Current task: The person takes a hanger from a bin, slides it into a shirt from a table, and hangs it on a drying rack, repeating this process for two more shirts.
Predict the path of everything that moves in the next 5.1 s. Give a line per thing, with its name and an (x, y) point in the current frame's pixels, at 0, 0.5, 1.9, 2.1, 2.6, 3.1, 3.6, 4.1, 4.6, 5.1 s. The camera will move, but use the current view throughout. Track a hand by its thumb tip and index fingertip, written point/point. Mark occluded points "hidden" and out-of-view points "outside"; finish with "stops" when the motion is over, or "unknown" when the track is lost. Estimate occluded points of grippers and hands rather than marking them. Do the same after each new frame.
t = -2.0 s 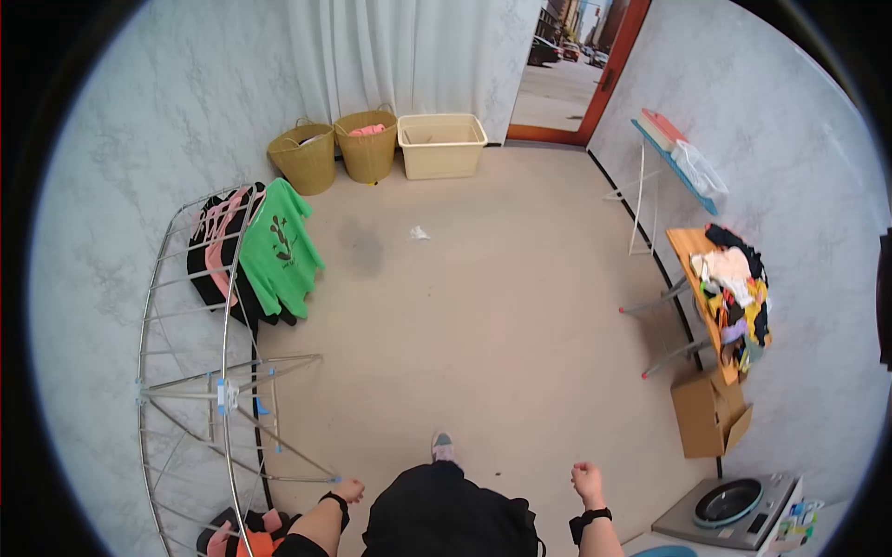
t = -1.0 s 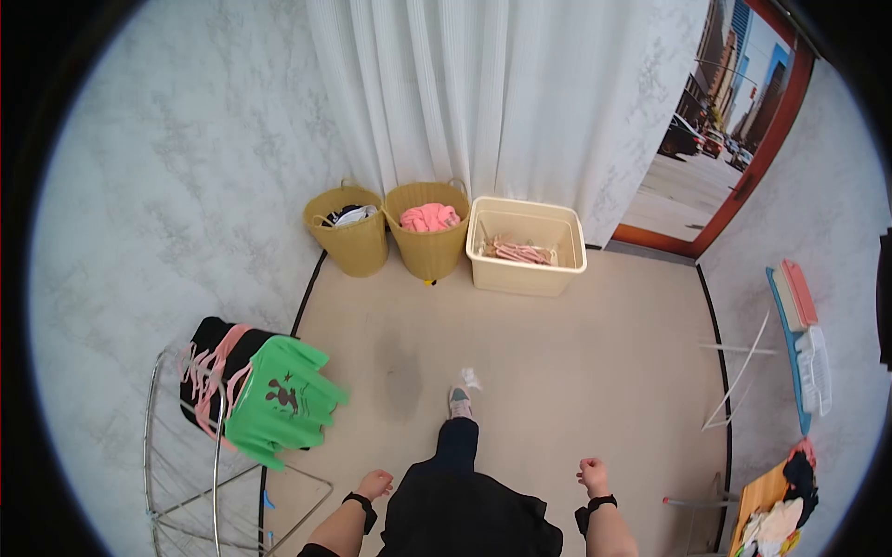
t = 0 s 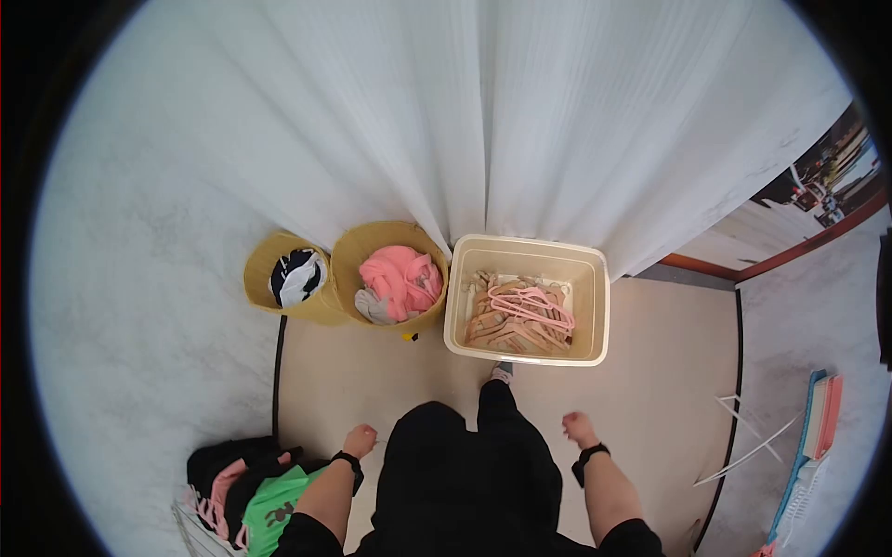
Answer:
pink plastic hanger: (531, 305) (531, 305) (600, 386) (664, 496) outside outside outside outside hidden hidden
left hand: (372, 432)/(374, 434) (494, 326)/(495, 318) (562, 400)/(571, 396) (605, 491)/(626, 491) outside outside outside outside outside unknown
right hand: (560, 420)/(560, 420) (509, 326)/(506, 324) (585, 409)/(602, 404) (660, 504)/(662, 501) outside outside outside outside outside outside

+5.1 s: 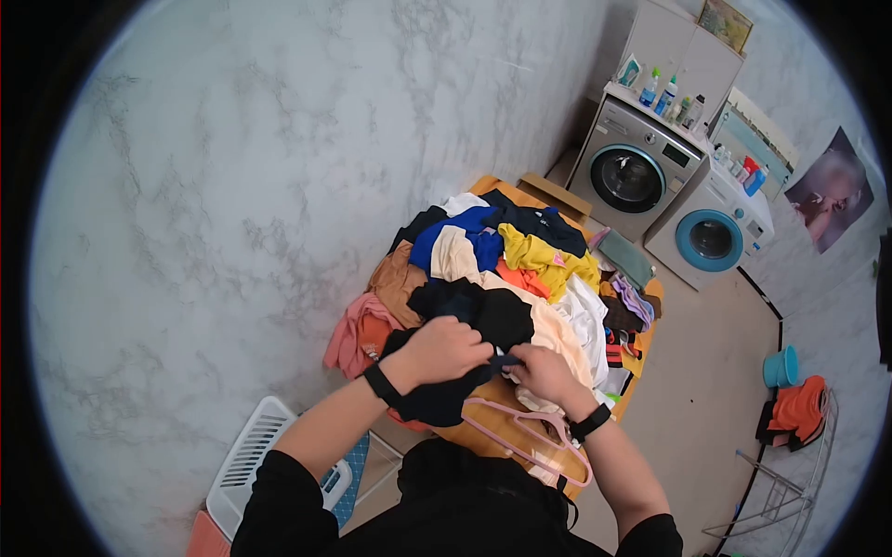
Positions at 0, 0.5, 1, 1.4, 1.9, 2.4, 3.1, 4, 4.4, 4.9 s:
pink plastic hanger: (530, 436) (530, 436) (530, 436) (530, 436) (530, 436) (530, 436) (509, 439) (671, 287) (674, 285) (535, 314)
navy printed T-shirt: (449, 373) (456, 214) (479, 317) (491, 335) (551, 411) (590, 336) (528, 356) (516, 353) (506, 354) (509, 345)
left hand: (482, 362)/(476, 356) (355, 101)/(373, 79) (436, 371)/(449, 358) (529, 433)/(533, 424) (559, 400)/(583, 401) (573, 299)/(558, 272) (524, 317)/(514, 318) (520, 326)/(514, 315) (511, 323)/(507, 315) (514, 289)/(515, 288)
right hand: (511, 370)/(511, 359) (592, 140)/(594, 131) (584, 340)/(581, 333) (534, 396)/(532, 399) (615, 418)/(610, 407) (714, 330)/(714, 326) (542, 432)/(549, 425) (685, 360)/(640, 382) (685, 359)/(637, 374) (603, 339)/(585, 368)

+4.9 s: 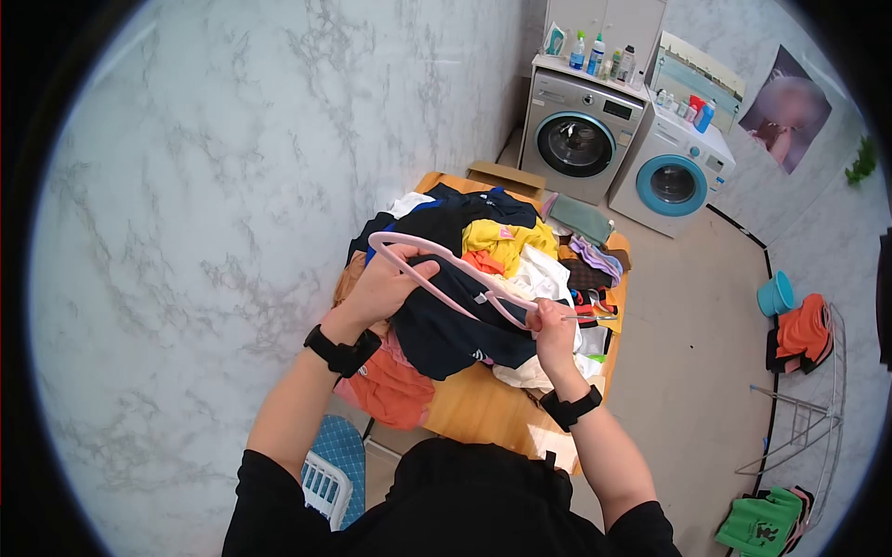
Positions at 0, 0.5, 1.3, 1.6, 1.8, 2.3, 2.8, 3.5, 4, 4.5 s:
pink plastic hanger: (467, 285) (503, 293) (549, 238) (528, 89) outside (856, 255) (816, 469) (786, 495) (809, 431) (823, 384)
navy printed T-shirt: (457, 323) (475, 329) (513, 334) (548, 268) (632, 212) (831, 382) (794, 514) (786, 521) (823, 426) (834, 377)
left hand: (437, 266)/(438, 265) (416, 258)/(413, 251) (513, 233)/(509, 222) (457, 86)/(453, 86) outside (801, 214)/(800, 198) (815, 438)/(817, 436) (797, 480)/(797, 477) (812, 379)/(813, 381) (823, 337)/(822, 336)
right hand: (543, 295)/(536, 329) (532, 287)/(546, 305) (575, 245)/(584, 230) (729, 223)/(727, 212) (855, 211)/(845, 199) unknown

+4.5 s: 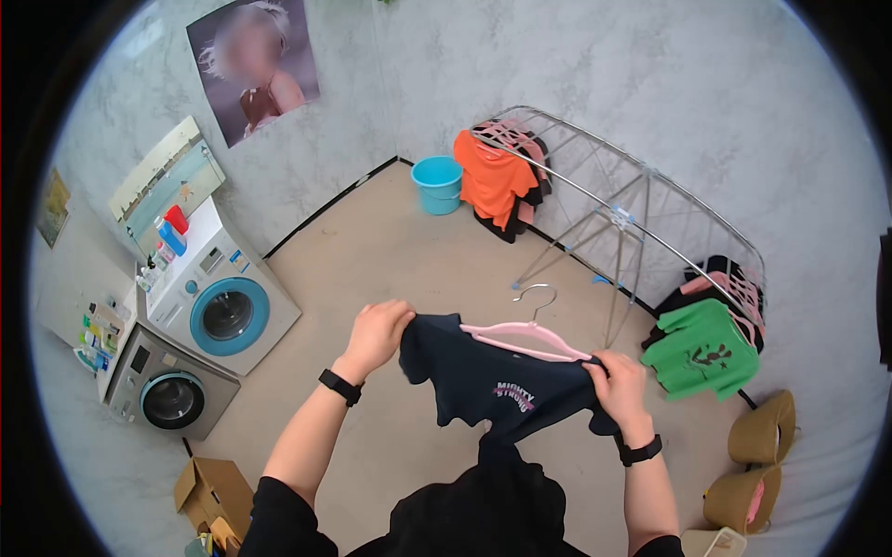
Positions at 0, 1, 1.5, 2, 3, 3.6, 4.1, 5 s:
pink plastic hanger: (527, 338) (438, 163) (460, 144) (475, 149) stops
navy printed T-shirt: (502, 386) (418, 166) (449, 144) (473, 144) stops
orange T-shirt on a hanger: (492, 178) (492, 178) (492, 178) (492, 178) (465, 161) (465, 152) (470, 159) (477, 170)
left hand: (412, 323)/(412, 318) (442, 157)/(432, 152) (447, 136)/(456, 135) (467, 142)/(473, 142) (439, 136)/(444, 135) (439, 132)/(444, 132) (443, 135)/(446, 134) (444, 141)/(446, 139)
right hand: (585, 366)/(593, 360) (432, 172)/(436, 169) (462, 129)/(463, 128) (465, 124)/(464, 123) (465, 132)/(468, 134) (465, 125)/(464, 127) (466, 125)/(469, 122) (456, 143)/(461, 140)

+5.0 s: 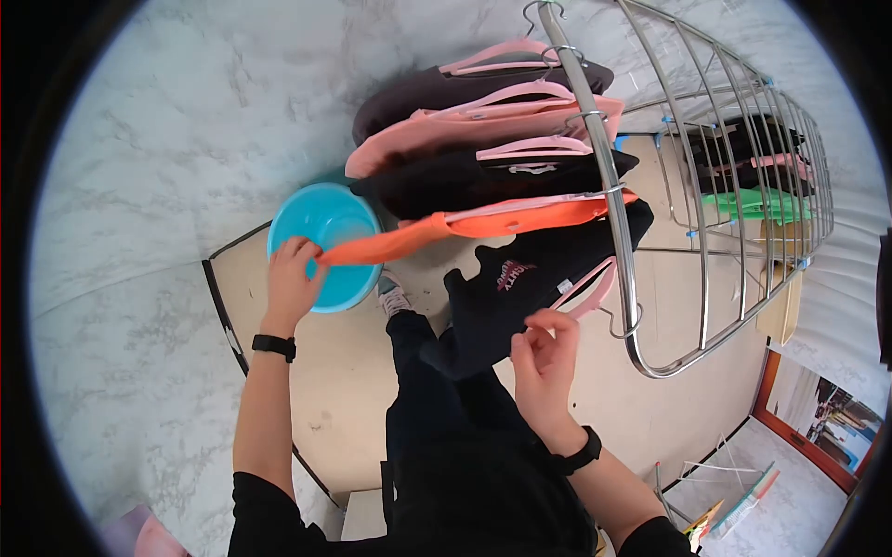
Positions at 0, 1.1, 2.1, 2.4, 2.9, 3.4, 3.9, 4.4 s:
pink plastic hanger: (588, 292) (588, 292) (570, 306) (569, 296) (564, 289) stops
navy printed T-shirt: (523, 292) (523, 292) (541, 277) (528, 272) (494, 279) stops
orange T-shirt on a hanger: (474, 226) (551, 214) (522, 218) (522, 218) (501, 217) (499, 245) (496, 236) (519, 227)
left hand: (324, 261)/(318, 251) (465, 241)/(464, 229) (456, 340)/(474, 315) (449, 319)/(456, 298) (386, 225)/(378, 197) (373, 297)/(382, 285) (359, 274)/(366, 257) (439, 281)/(435, 251)
right hand: (513, 341)/(521, 325) (645, 217)/(657, 189) (642, 284)/(639, 271) (646, 283)/(640, 269) (639, 234)/(637, 209) (637, 243)/(634, 233) (640, 235)/(639, 226) (646, 233)/(638, 221)

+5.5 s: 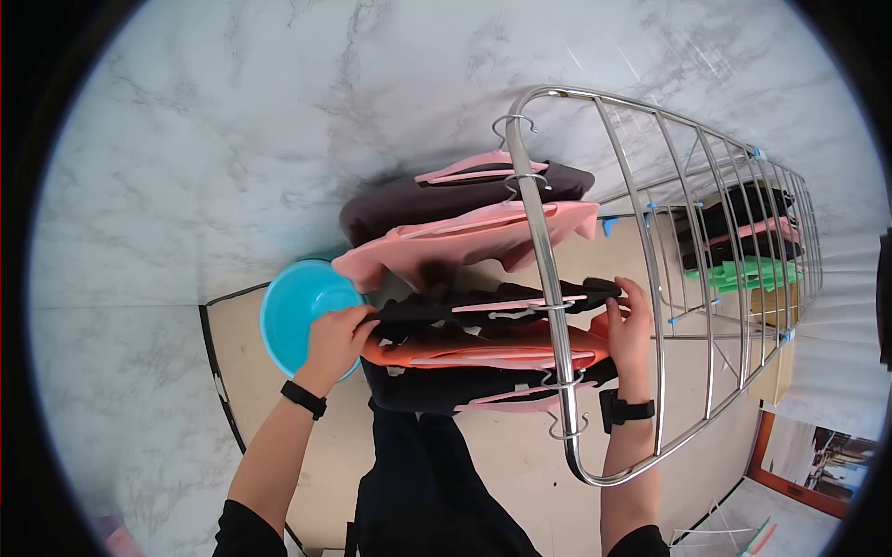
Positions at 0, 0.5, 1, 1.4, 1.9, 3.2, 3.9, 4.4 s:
pink plastic hanger: (519, 400) (519, 400) (519, 400) (519, 400) (530, 396) (571, 448) hidden hidden
navy printed T-shirt: (467, 389) (467, 389) (467, 389) (467, 389) (490, 377) (561, 476) hidden hidden
orange T-shirt on a hanger: (488, 348) (488, 348) (490, 343) (490, 330) (496, 324) (496, 324) hidden hidden
black T-shirt on a hanger: (488, 309) (484, 300) (483, 290) (483, 290) (483, 290) (483, 290) hidden hidden
left hand: (376, 325)/(373, 317) (372, 311)/(369, 305) (415, 377)/(414, 363) (408, 376)/(405, 355) (422, 412)/(425, 394) (521, 534)/(533, 522) (626, 490)/(620, 485) (732, 495)/(728, 492)
right hand: (609, 303)/(610, 285) (604, 297)/(609, 282) (592, 359)/(587, 348) (603, 351)/(604, 337) (610, 369)/(599, 369) outside outside outside

